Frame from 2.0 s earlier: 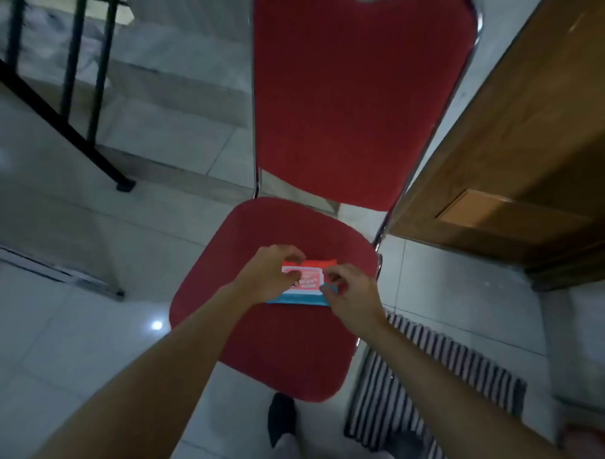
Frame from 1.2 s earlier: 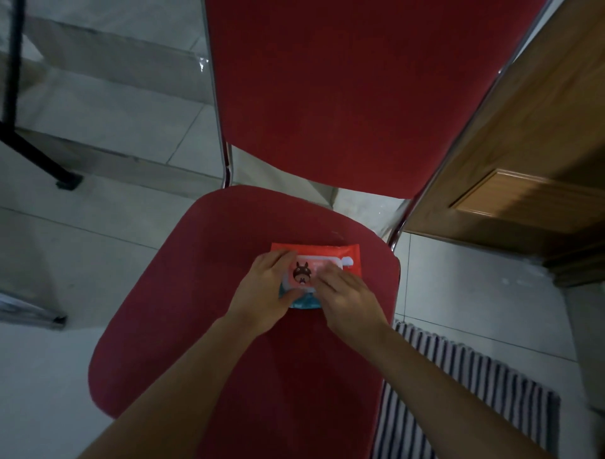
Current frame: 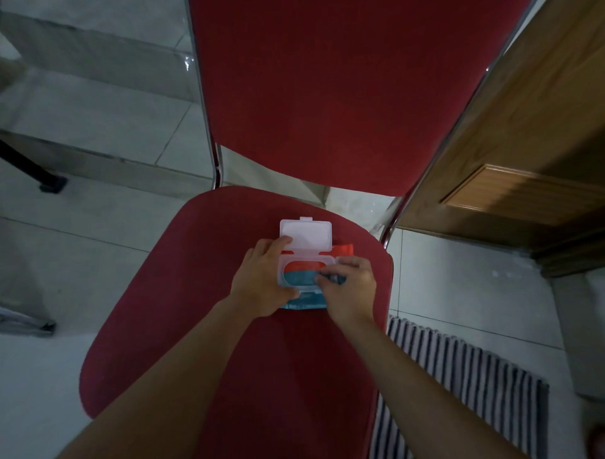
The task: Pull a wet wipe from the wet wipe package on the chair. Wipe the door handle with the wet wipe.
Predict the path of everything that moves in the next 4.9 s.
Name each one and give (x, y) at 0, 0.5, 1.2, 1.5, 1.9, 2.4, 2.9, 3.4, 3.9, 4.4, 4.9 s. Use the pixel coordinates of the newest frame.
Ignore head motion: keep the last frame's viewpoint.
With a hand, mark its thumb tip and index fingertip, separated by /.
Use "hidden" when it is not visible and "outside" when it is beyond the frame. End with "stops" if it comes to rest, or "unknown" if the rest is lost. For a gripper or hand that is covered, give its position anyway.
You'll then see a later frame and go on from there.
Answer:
red and teal wet wipe package: (309, 277) (309, 277) (304, 275) (308, 279) (308, 279) (313, 280) (316, 277) (318, 283) (325, 283) outside hidden
white wet wipe: hidden hidden hidden (305, 266) (305, 266) (359, 250) (360, 287) (365, 316) (373, 310) outside hidden
left hand: (298, 290)/(291, 234) (295, 261)/(289, 252) (289, 265)/(290, 261) (288, 263)/(288, 260) (288, 261)/(288, 259) (295, 259)/(288, 259) (306, 274)/(286, 256) (301, 267)/(288, 259) (315, 276)/(306, 243) outside unknown
right hand: (319, 275)/(322, 269) (310, 261)/(300, 261) (300, 266)/(304, 263) (316, 257)/(309, 259) (307, 257)/(307, 255) (364, 222)/(368, 224) (350, 254)/(356, 256) (349, 287)/(353, 291) (362, 279)/(368, 280) outside unknown

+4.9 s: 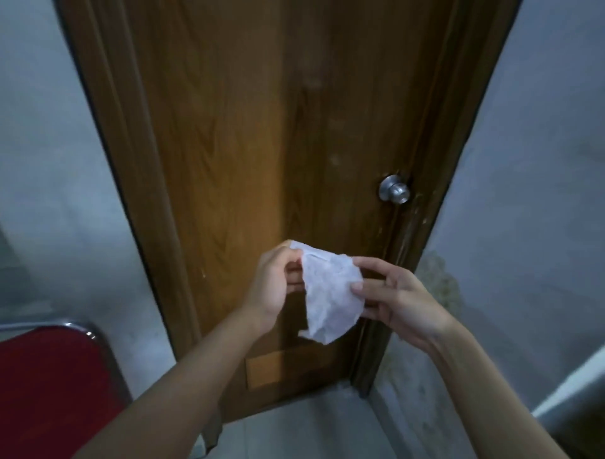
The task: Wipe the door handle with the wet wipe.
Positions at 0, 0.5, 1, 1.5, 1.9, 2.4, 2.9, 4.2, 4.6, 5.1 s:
white wet wipe: (329, 292) (397, 217) (396, 191) (416, 184) (401, 186) (405, 187) (406, 186) (404, 186) (404, 207) (404, 184)
left hand: (299, 250)/(313, 262) (394, 201)/(391, 185) (391, 180)/(399, 182) (400, 180)/(405, 178) (398, 194)/(394, 179) (399, 195)/(396, 182) stops
right hand: (351, 286)/(344, 261) (402, 203)/(402, 178) (417, 182)/(419, 170) (420, 180)/(417, 163) (401, 191)/(401, 175) (406, 188)/(407, 180) (404, 191)/(408, 179) (403, 189)/(404, 182) (405, 187)/(407, 181) (401, 191)/(403, 182)

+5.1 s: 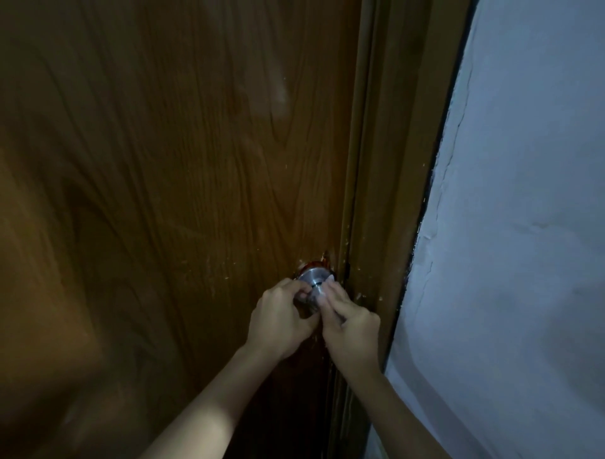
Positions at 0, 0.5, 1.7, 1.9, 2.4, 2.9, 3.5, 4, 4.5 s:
white wet wipe: (328, 286) (322, 284) (325, 327) (325, 323) (323, 293) (329, 303) (315, 307) (297, 307) (331, 306)
left hand: (322, 306)/(317, 286) (309, 319)/(302, 284) (304, 302)/(307, 291) (301, 297)/(307, 292) (297, 295)/(301, 288) (317, 306)/(309, 290) (311, 302)/(315, 300) (297, 303)/(297, 295) (317, 298)/(338, 283)
right hand: (322, 299)/(327, 281) (315, 308)/(313, 287) (330, 286)/(320, 290) (330, 283)/(319, 289) (299, 310)/(292, 281) (330, 302)/(348, 273) (329, 312)/(347, 283) (329, 325)/(340, 289) (327, 303)/(337, 279)

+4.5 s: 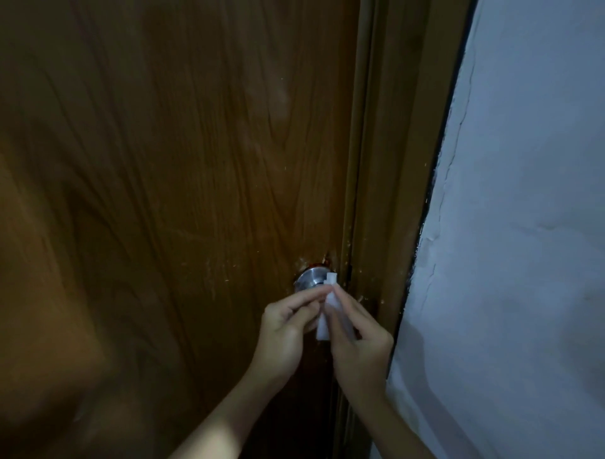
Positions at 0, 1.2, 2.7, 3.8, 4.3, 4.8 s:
white wet wipe: (331, 309) (326, 275) (322, 277) (334, 290) (321, 327) (327, 314)
left hand: (317, 301)/(337, 286) (322, 296)/(306, 250) (320, 302)/(306, 255) (316, 309)/(303, 259) (295, 332)/(289, 279) (295, 339)/(294, 302)
right hand: (327, 306)/(337, 281) (315, 289)/(321, 265) (310, 296)/(315, 273) (303, 306)/(330, 275) (306, 316)/(313, 298) (334, 309)/(333, 287)

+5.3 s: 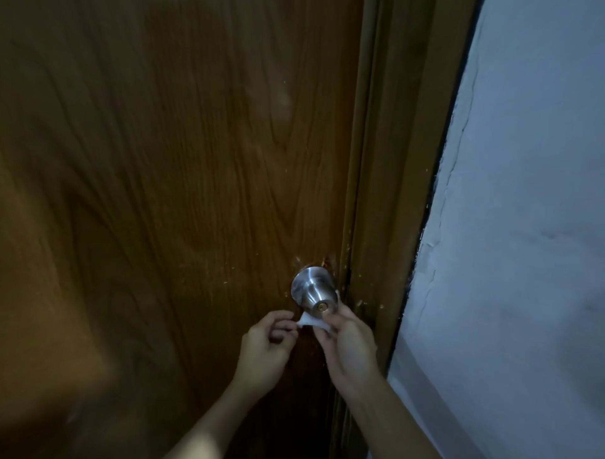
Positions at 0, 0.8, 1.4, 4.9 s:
white wet wipe: (313, 321) (312, 320) (299, 316) (315, 271)
left hand: (294, 331)/(298, 313) (307, 305)/(322, 303) (293, 309)/(302, 304) (291, 311)/(329, 267)
right hand: (320, 312)/(318, 292) (322, 308)/(329, 274) (327, 314)/(332, 279) (307, 302)/(312, 300)

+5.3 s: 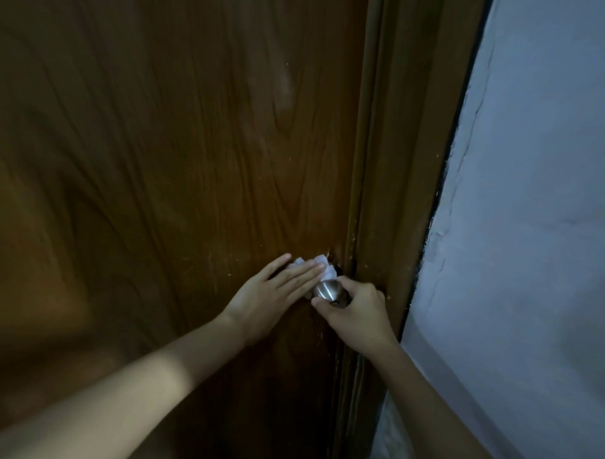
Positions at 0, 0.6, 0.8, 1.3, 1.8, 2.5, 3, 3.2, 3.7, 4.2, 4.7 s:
white wet wipe: (323, 263) (330, 262) (317, 268) (294, 284) (312, 317) (345, 276) (291, 318) (307, 337) (320, 349) (323, 300) (320, 285)
right hand: (312, 298)/(316, 293) (310, 297)/(329, 278) (310, 300)/(333, 272) (310, 298)/(335, 275) (315, 320)/(328, 301) (347, 280)/(344, 278) (302, 321)/(292, 318) (319, 312)/(317, 304) (354, 323)/(347, 324) (344, 261)/(351, 245) (312, 305)/(312, 279)

